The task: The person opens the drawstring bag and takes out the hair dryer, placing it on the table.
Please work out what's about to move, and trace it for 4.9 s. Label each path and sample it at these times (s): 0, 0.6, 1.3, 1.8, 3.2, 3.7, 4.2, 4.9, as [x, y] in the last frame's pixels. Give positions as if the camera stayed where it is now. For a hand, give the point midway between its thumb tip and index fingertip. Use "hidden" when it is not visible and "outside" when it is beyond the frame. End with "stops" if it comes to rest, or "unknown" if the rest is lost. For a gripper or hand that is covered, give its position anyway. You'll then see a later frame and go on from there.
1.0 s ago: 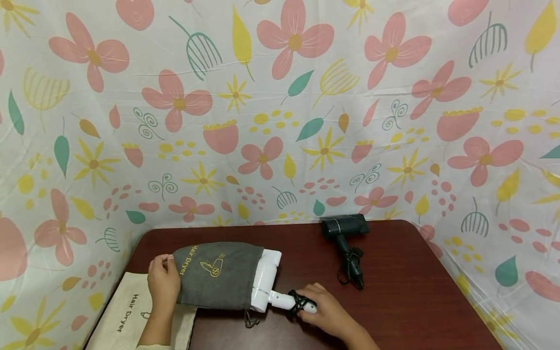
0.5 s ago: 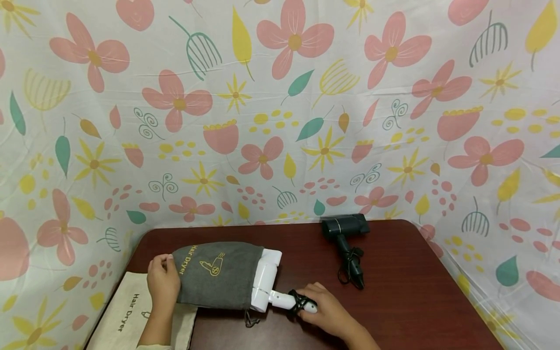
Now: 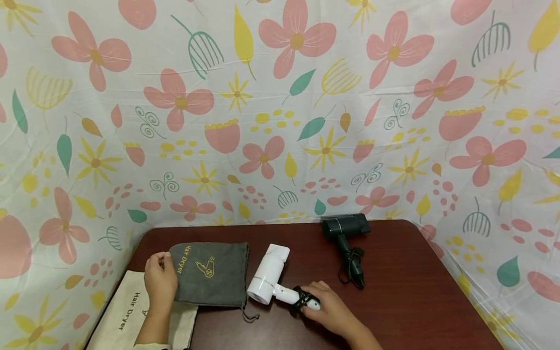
white hair dryer: [276, 286] [282, 275] [289, 267] [293, 261] [296, 255] stops
gray drawstring bag: [208, 274] [207, 273] [198, 267] [190, 265] [172, 269] stops
left hand: [175, 254] [174, 253] [169, 245] [160, 241] [135, 251] [134, 257] [135, 263] [144, 270]
right hand: [308, 299] [310, 293] [312, 286] [316, 279] [317, 273] stops

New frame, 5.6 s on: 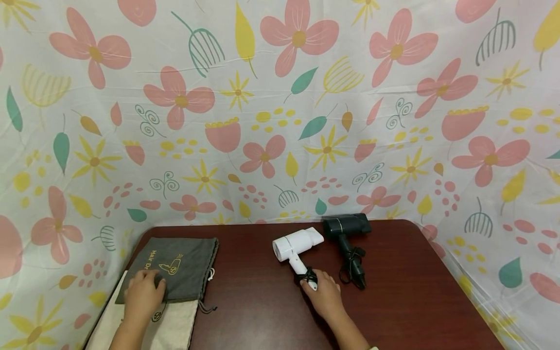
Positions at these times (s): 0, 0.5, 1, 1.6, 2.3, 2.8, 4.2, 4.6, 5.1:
white hair dryer: [296, 255] [296, 254] [296, 254] [296, 254] [295, 253] [295, 250] [294, 244] stops
gray drawstring bag: [171, 269] [171, 269] [171, 269] [171, 270] [171, 265] [172, 260] [172, 250] stops
cream drawstring bag: [146, 318] [146, 318] [146, 318] [145, 316] [146, 312] [146, 306] [147, 295] stops
left hand: [170, 277] [179, 288] [186, 297] [187, 298] [187, 293] [187, 286] [186, 274] stops
right hand: [315, 276] [317, 277] [318, 280] [317, 284] [313, 282] [311, 278] [306, 269] [304, 266] [303, 263]

